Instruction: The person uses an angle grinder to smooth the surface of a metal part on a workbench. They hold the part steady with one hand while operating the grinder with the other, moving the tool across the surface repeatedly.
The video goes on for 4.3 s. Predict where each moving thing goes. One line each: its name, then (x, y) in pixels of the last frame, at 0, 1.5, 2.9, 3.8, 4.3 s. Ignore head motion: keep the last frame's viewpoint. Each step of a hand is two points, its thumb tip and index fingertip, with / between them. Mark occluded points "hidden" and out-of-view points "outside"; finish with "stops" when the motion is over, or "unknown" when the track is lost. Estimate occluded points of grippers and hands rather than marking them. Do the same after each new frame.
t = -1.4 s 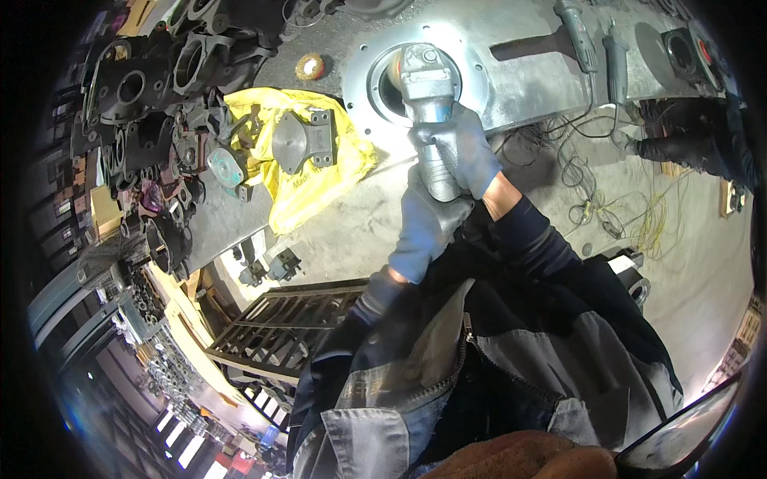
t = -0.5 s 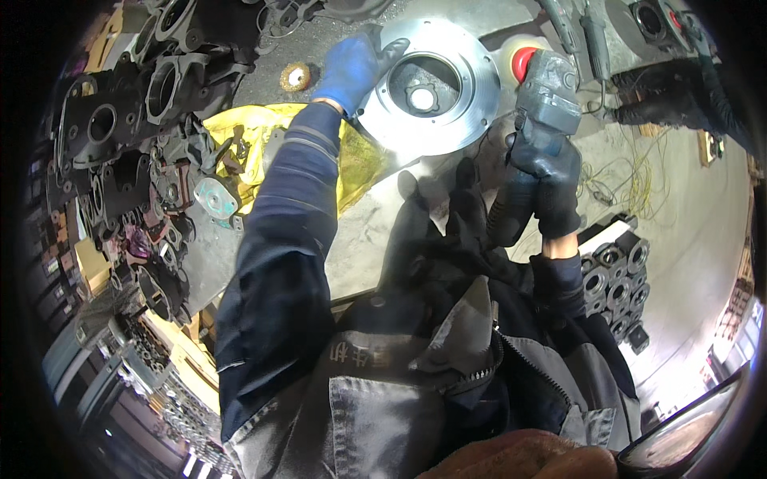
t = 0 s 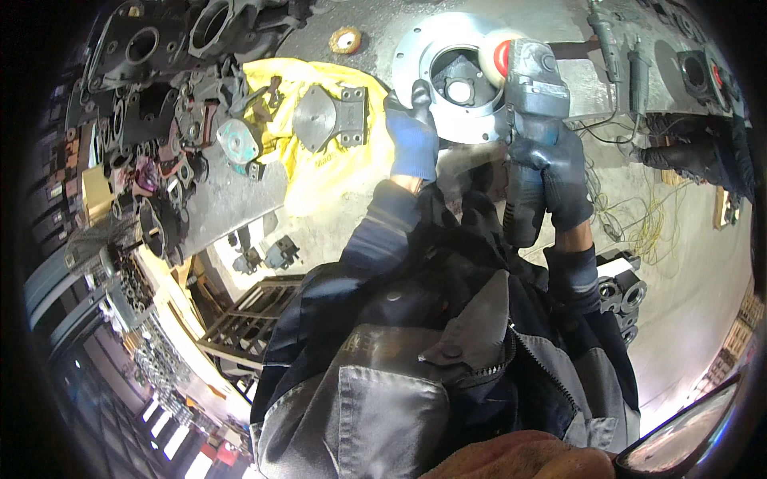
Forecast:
gray angle grinder with red-backed disc: (535, 125) (480, 108) (478, 114) (484, 112) (487, 128)
left hand: (427, 86)/(398, 87) (497, 180)/(496, 170) (498, 194)/(495, 167) (499, 194)/(490, 170) (510, 194)/(499, 169)
right hand: (523, 143)/(517, 134) (470, 133)/(473, 117) (462, 139)/(468, 122) (470, 124)/(474, 114) (466, 154)/(479, 135)

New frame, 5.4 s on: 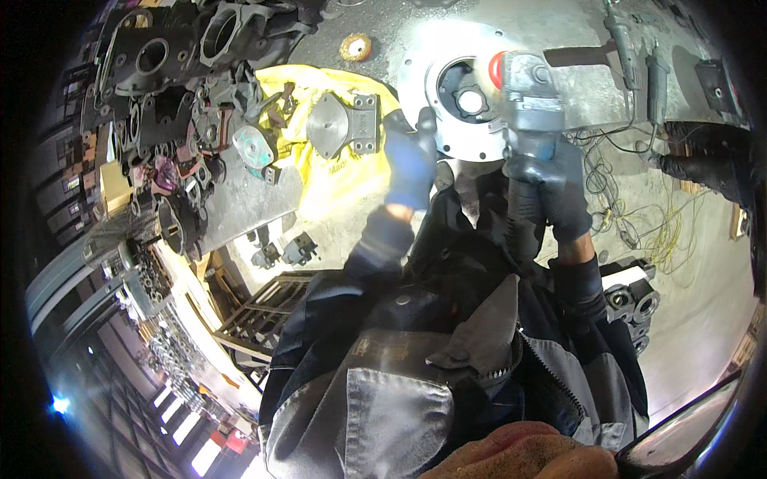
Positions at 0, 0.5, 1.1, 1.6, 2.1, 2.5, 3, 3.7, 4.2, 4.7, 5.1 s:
gray angle grinder with red-backed disc: (533, 138) (484, 138) (478, 137) (480, 128) (483, 126) (475, 131) (490, 125) (498, 140) (498, 122) (514, 128) (522, 139)
left hand: (427, 110)/(408, 111) (518, 228)/(511, 197) (498, 226)/(498, 189) (501, 210)/(489, 180) (499, 193)/(490, 174) (489, 203)/(486, 188) (503, 201)/(502, 176) (472, 214)/(475, 186) (511, 184)/(522, 179) (538, 198)/(542, 180) (563, 183)/(559, 180)
right hand: (522, 165)/(513, 153) (471, 157)/(476, 142) (462, 155)/(465, 147) (467, 148)/(468, 135) (469, 144)/(473, 133) (459, 156)/(464, 141) (468, 144)/(476, 126) (487, 162)/(487, 148) (492, 147)/(490, 134) (511, 141)/(501, 142) (517, 129)/(495, 127)

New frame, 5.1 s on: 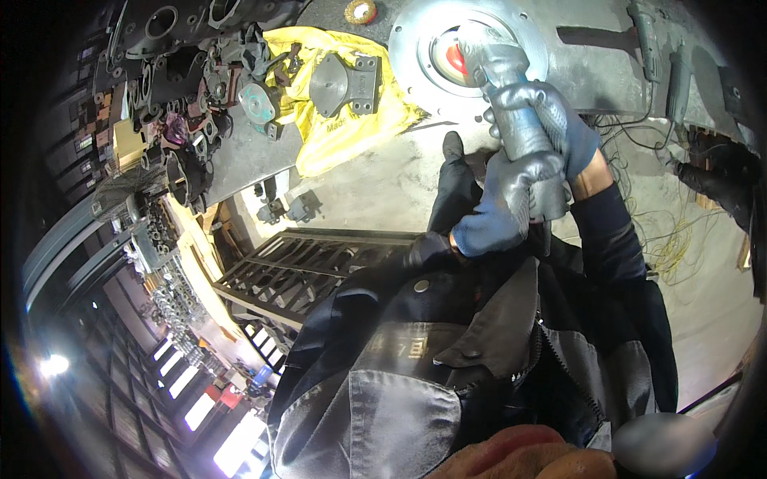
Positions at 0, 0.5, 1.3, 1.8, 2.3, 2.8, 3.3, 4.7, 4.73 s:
gray angle grinder with red-backed disc: (513, 105) (509, 105) (497, 104) (490, 102) (481, 100) (474, 101) (464, 99) (487, 117) (487, 117)
left hand: (552, 156)/(550, 154) (538, 135)/(544, 140) (520, 128)/(524, 134) (507, 126)/(511, 132) (488, 124)/(502, 137) (477, 132)/(483, 137) (444, 115)/(466, 140) (393, 68)/(401, 74) (397, 75)/(405, 81)
right hand: (508, 94)/(488, 92) (508, 78)/(484, 83) (506, 74)/(478, 78) (504, 71)/(472, 73) (487, 66)/(466, 66) (492, 76)/(467, 66) (481, 80)/(458, 70) (484, 105)/(466, 103) (488, 106)/(468, 104)

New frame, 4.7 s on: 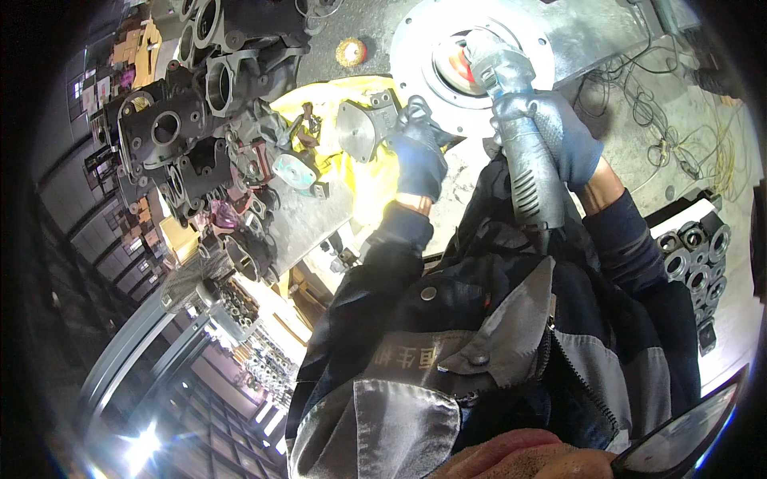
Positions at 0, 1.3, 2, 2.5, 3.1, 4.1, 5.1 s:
gray angle grinder with red-backed disc: (516, 114) (530, 118) (530, 121) (516, 123) (501, 127) (489, 128) (550, 126)
left hand: (414, 102)/(424, 105) (582, 157)/(586, 161) (571, 158)/(579, 161) (546, 159)/(560, 166) (520, 185)/(527, 177) (493, 193)/(497, 194) (405, 102)/(402, 98)
right hand: (512, 102)/(493, 107) (530, 110)/(505, 104) (528, 90)/(505, 105) (516, 91)/(497, 103) (509, 97)/(484, 96) (503, 112)/(479, 104) (557, 120)/(533, 110)

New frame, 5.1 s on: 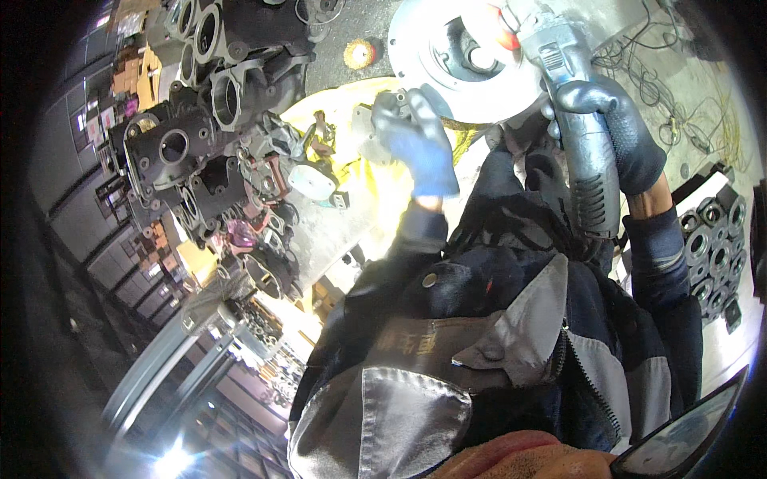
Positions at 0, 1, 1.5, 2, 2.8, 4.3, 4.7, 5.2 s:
gray angle grinder with red-backed disc: (579, 105) (541, 60) (533, 62) (536, 75) (520, 91) (583, 104) (542, 89) (529, 80)
round silver flanged metal housing: (470, 51) (470, 51) (470, 51) (470, 51) (470, 51) (461, 52) (445, 54) (445, 54)
left hand: (424, 96)/(420, 93) (587, 80)/(606, 81) (595, 113)/(596, 95) (584, 131)/(584, 102) (558, 121)/(566, 134) (400, 50)/(390, 46) (566, 153)/(567, 129) (579, 109)/(593, 115)
right hand: (586, 98)/(558, 92) (547, 76)/(521, 50) (532, 75)/(506, 47) (537, 84)/(510, 53) (521, 88)/(500, 65) (583, 89)/(557, 86) (556, 116)/(533, 80) (538, 100)/(507, 62)

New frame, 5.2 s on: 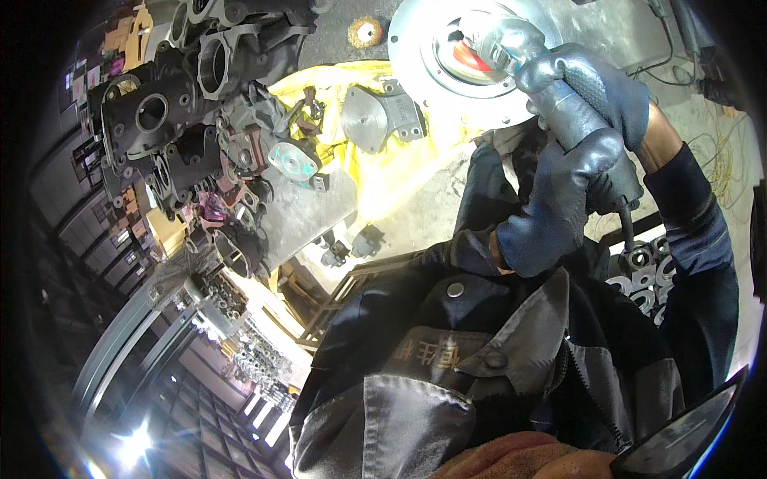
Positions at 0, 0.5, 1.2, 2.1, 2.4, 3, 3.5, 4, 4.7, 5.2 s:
gray angle grinder with red-backed disc: (556, 98) (545, 93) (531, 100) (515, 110) (575, 106) (613, 126) (584, 120) (564, 103) (544, 99) (535, 102)
left hand: (603, 141)/(611, 147) (586, 138)/(600, 145) (561, 137)/(571, 152) (524, 187)/(534, 170) (563, 173)/(561, 149) (415, 32)/(405, 33) (581, 178)/(591, 173) (610, 150)/(620, 154) (578, 142)/(593, 152) (564, 139)/(580, 151)
right hand: (558, 118)/(537, 75) (548, 110)/(528, 68) (530, 113)/(513, 72) (520, 84)/(497, 73) (590, 84)/(557, 66) (623, 115)/(592, 100) (580, 129)/(560, 101) (566, 120)/(543, 83) (540, 97)/(519, 70) (536, 105)/(518, 70)

